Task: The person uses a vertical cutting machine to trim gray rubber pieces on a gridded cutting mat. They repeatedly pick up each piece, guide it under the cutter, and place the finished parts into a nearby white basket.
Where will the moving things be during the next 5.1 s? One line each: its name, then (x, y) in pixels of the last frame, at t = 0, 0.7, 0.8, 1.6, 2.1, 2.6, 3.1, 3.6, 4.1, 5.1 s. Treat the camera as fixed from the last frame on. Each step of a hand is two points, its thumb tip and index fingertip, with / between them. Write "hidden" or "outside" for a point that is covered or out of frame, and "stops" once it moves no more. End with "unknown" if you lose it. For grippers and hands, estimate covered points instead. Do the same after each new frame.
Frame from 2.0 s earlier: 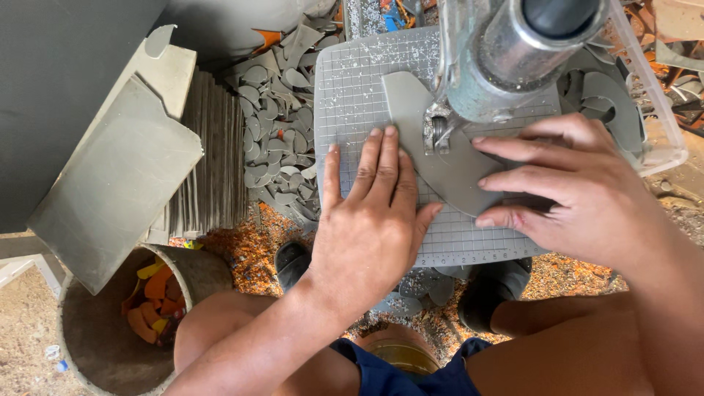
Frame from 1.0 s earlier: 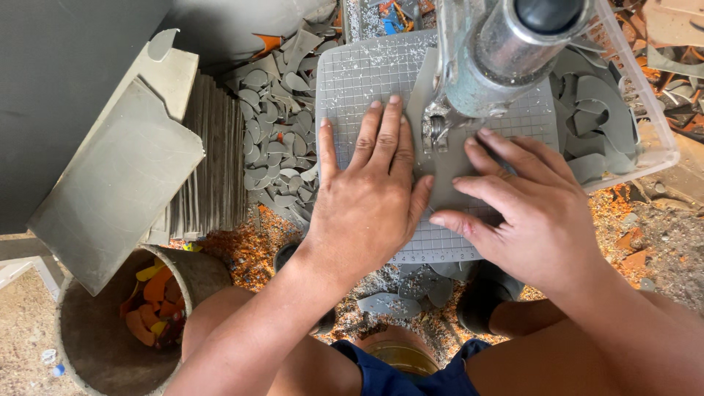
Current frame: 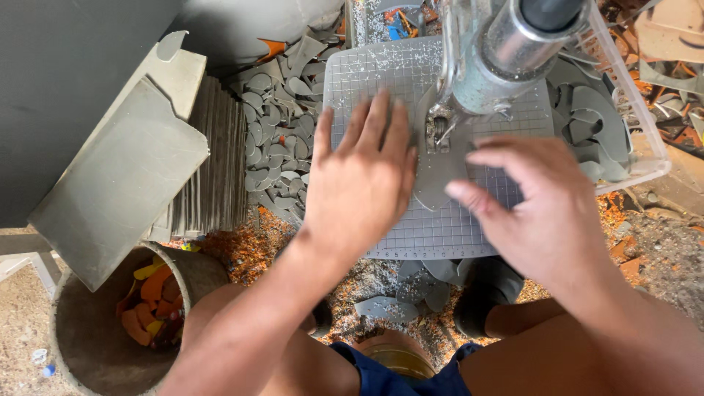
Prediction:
curved gray rubber piece: (442, 160) (453, 143) (454, 143) (454, 140) (455, 136) (458, 132) (459, 128) (460, 125) (462, 125) (423, 29)
left hand: (413, 155)/(402, 113) (452, 197)/(420, 160) (452, 196)/(420, 158) (439, 187)/(418, 143) (433, 179)/(419, 132) (428, 169)/(419, 125) (425, 160)/(420, 118) (425, 150)/(422, 108) (424, 142)/(422, 100) (367, 77)/(364, 32)
right hand: (450, 187)/(475, 158) (473, 185)/(473, 128) (472, 184)/(472, 130) (466, 179)/(475, 131) (463, 176)/(475, 133) (462, 169)/(473, 130) (462, 166)/(472, 126) (461, 162)/(472, 123) (464, 156)/(476, 124) (559, 65)/(563, 33)

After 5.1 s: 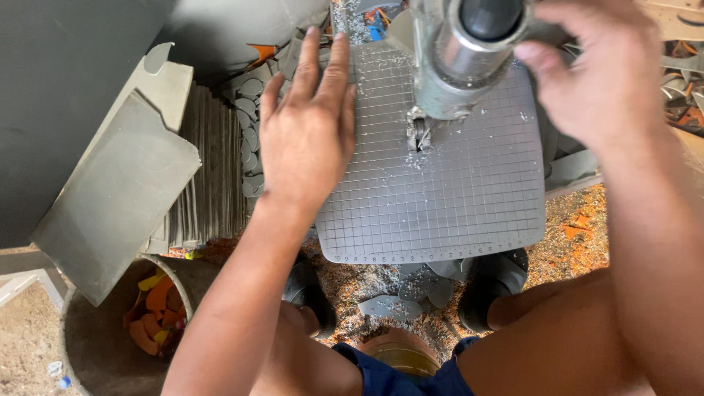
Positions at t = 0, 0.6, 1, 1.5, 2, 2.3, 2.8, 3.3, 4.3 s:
curved gray rubber piece: (403, 33) (605, 104) stops
curved gray rubber piece: hidden hidden hidden hidden (483, 242) (450, 192) (450, 175) (449, 172) (441, 165)
left hand: (347, 85)/(341, 40) (349, 255)/(342, 245) (436, 271)/(444, 256) (393, 311)/(395, 307) (434, 298)/(425, 230) (410, 237)/(402, 193) (417, 226)/(408, 187) (412, 217)/(402, 181) (391, 188)/(390, 153)
right hand: (540, 61)/(542, 30) (644, 132)/(671, 117) (661, 173)/(686, 154) (664, 195)/(684, 163) (534, 269)/(527, 210) (479, 224)/(480, 175) (501, 190)/(486, 149) (494, 190)/(485, 150) (461, 198)/(479, 155)

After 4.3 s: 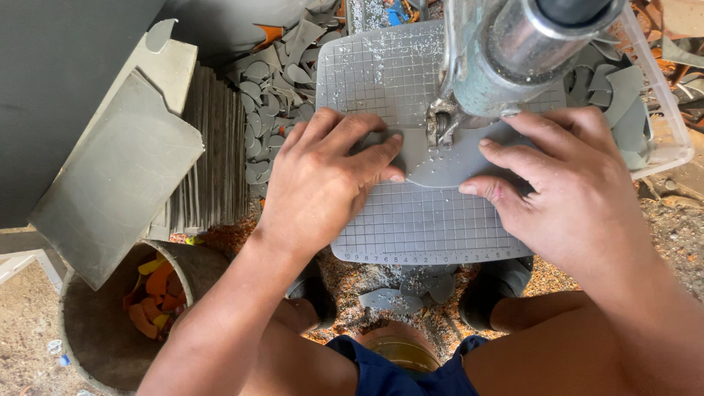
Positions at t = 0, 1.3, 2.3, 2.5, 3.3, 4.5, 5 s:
curved gray rubber piece: (451, 156) (447, 158) (447, 154) (449, 153) (447, 154) (446, 138) (446, 135)
left hand: (398, 180)/(398, 143) (430, 222)/(399, 166) (436, 189)/(397, 130) (433, 178)/(398, 121) (413, 149)/(402, 91) (449, 198)/(409, 169) (438, 192)/(404, 154)
right hand: (470, 191)/(490, 147) (512, 212)/(502, 180) (469, 222)/(481, 188) (455, 222)/(474, 190) (427, 211)/(457, 179) (473, 164)/(483, 121) (469, 158)/(489, 123)

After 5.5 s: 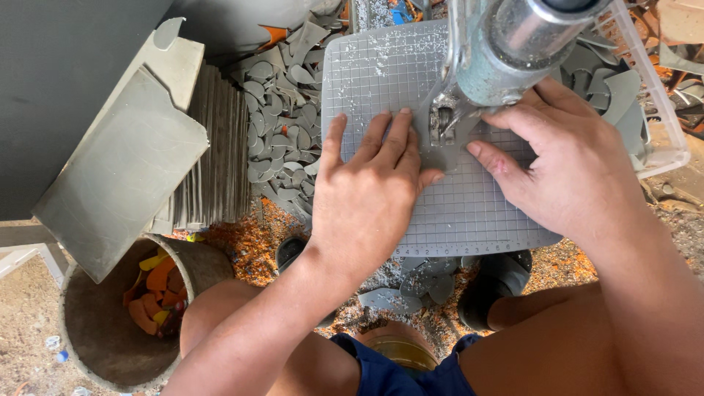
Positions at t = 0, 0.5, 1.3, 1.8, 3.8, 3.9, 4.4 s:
curved gray rubber piece: (454, 130) (459, 126) (464, 122) (466, 120) (613, 88) stops
left hand: (434, 178)/(407, 136) (426, 170)/(406, 126) (420, 150)/(408, 101) (419, 141)/(412, 85) (419, 262)/(404, 253) (413, 264)/(401, 254) (409, 287)/(409, 283)
right hand: (477, 152)/(491, 119) (476, 152)/(488, 121) (480, 150)/(490, 113) (482, 150)/(494, 112) outside outside (682, 182)/(693, 154)

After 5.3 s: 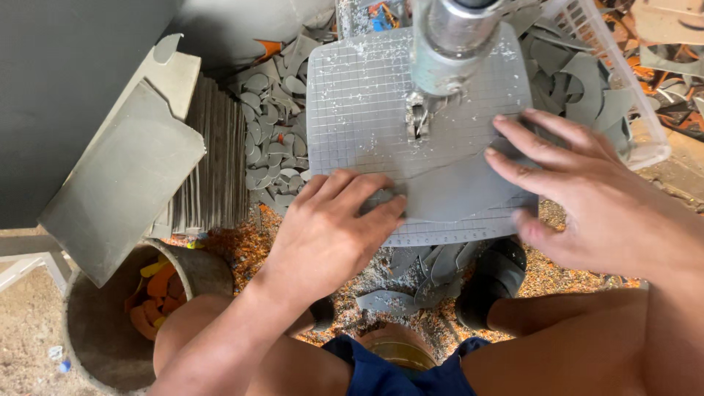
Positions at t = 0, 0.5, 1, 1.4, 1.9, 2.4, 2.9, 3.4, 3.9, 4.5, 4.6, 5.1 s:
curved gray rubber piece: (451, 191) (439, 157) (437, 152) (433, 147) (426, 140) (425, 139) (428, 142) (431, 146) (432, 144) (428, 147) stops
left hand: (398, 230)/(396, 201) (397, 208)/(394, 186) (390, 196)/(391, 178) (372, 178)/(373, 170) (373, 150)/(355, 130) (367, 133)/(349, 110) (371, 116)/(353, 95) (415, 226)/(381, 161) (445, 230)/(390, 147) (443, 213)/(386, 131) (441, 210)/(386, 129) (422, 181)/(386, 113)
right hand: (517, 220)/(492, 160) (486, 179)/(476, 130) (479, 176)/(474, 120) (465, 173)/(470, 120) (439, 176)/(470, 131) (425, 174)/(469, 143) (416, 173)/(465, 136) (496, 197)/(481, 163) (495, 195)/(484, 165) (461, 206)/(470, 168) (456, 204)/(466, 168) (434, 204)/(450, 165)

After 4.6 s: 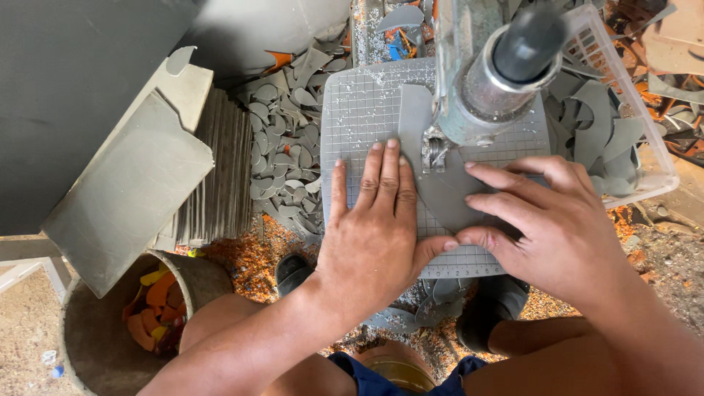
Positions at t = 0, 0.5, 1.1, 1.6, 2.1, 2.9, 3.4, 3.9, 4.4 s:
curved gray rubber piece: (442, 181) (440, 182) (438, 183) (435, 184) (431, 188) (441, 165) (445, 157) stops
left hand: (452, 246)/(399, 162) (434, 216)/(400, 146) (417, 199)/(402, 134) (409, 183)/(408, 122) (405, 169)/(403, 115) (435, 208)/(402, 165) (432, 202)/(405, 156) (422, 199)/(404, 149) (416, 190)/(403, 138)
right hand: (466, 240)/(478, 205) (444, 239)/(463, 202) (422, 232)/(445, 198) (408, 226)/(439, 193) (408, 227)/(441, 185) (474, 183)/(477, 138) (465, 190)/(470, 147) (460, 197)/(466, 151) (456, 199)/(464, 152)

